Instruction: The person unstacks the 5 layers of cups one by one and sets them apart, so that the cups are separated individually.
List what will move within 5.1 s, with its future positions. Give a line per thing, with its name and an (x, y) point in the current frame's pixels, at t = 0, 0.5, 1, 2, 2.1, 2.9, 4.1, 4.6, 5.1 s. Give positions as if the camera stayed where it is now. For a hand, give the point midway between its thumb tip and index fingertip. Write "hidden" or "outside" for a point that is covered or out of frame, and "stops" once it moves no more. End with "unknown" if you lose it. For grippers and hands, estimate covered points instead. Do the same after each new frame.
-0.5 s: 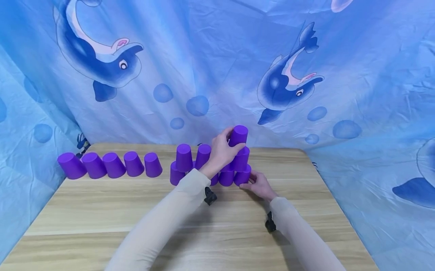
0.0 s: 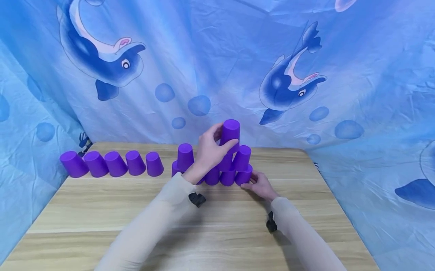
purple plastic cup: (230, 135) (191, 138) (157, 154) (89, 179) (83, 180) hidden (68, 179) (64, 178) (64, 178)
left hand: (227, 131) (187, 134) (150, 151) (79, 177) (73, 178) unknown

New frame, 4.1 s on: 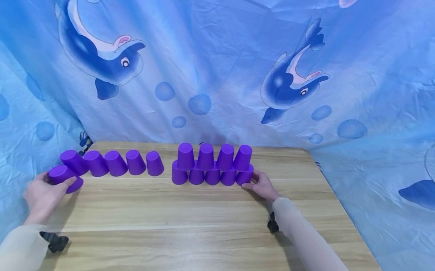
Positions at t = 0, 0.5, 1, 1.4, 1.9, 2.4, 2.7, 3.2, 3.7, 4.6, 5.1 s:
purple plastic cup: (186, 157) (186, 157) (186, 157) (186, 157) (185, 156) (180, 155) (167, 157) (151, 162) (131, 172) (89, 184) (85, 183)
left hand: (52, 176) (84, 150) (154, 154) (175, 154) (181, 152) (175, 152) (163, 154) (143, 159) (122, 168) (79, 182) (74, 182)

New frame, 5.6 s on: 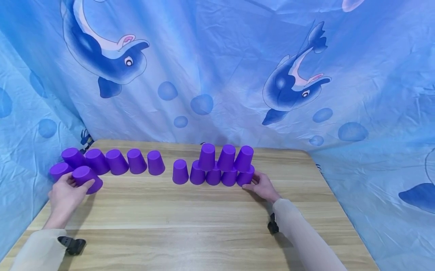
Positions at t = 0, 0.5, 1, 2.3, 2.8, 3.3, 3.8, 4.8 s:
purple plastic cup: (207, 157) (207, 157) (207, 157) (207, 157) (208, 157) (198, 155) (176, 156) (128, 170)
left hand: (76, 179) (77, 177) (74, 165) (194, 153) (204, 154) (193, 153) (171, 154) (119, 166)

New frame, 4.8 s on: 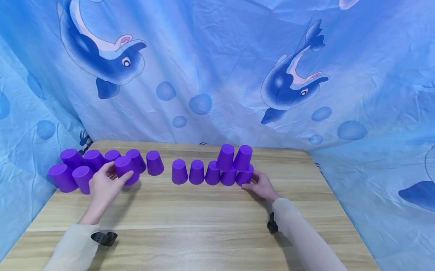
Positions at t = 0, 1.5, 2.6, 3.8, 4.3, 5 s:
purple plastic cup: (126, 170) (111, 178) (114, 174) stops
purple plastic cup: (226, 157) (226, 157) (226, 157) (225, 157) (223, 156) (190, 157)
left hand: (118, 167) (101, 176) (134, 154) (221, 157) (219, 153) (184, 154)

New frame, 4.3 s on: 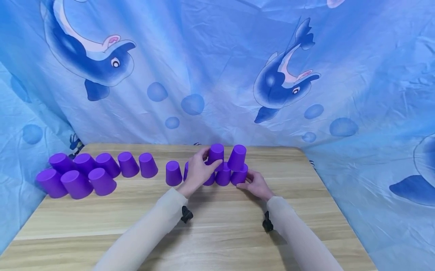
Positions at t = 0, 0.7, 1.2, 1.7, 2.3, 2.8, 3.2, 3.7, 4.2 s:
purple plastic cup: (216, 157) (183, 158) (143, 167) (130, 177) (125, 180) (126, 180) (129, 181) stops
left hand: (212, 154) (177, 155) (136, 165) (122, 174) (116, 178) (115, 176) (115, 166) (133, 154) (179, 158)

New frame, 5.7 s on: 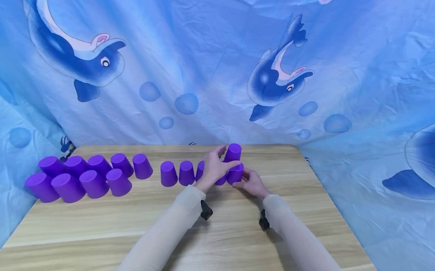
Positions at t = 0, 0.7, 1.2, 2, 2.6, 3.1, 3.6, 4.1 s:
purple plastic cup: (232, 156) (227, 155) (198, 157) (161, 164) (145, 166) (140, 178) stops
left hand: (229, 153) (224, 153) (194, 153) (154, 162) (139, 163) (131, 174) (131, 179) (137, 170)

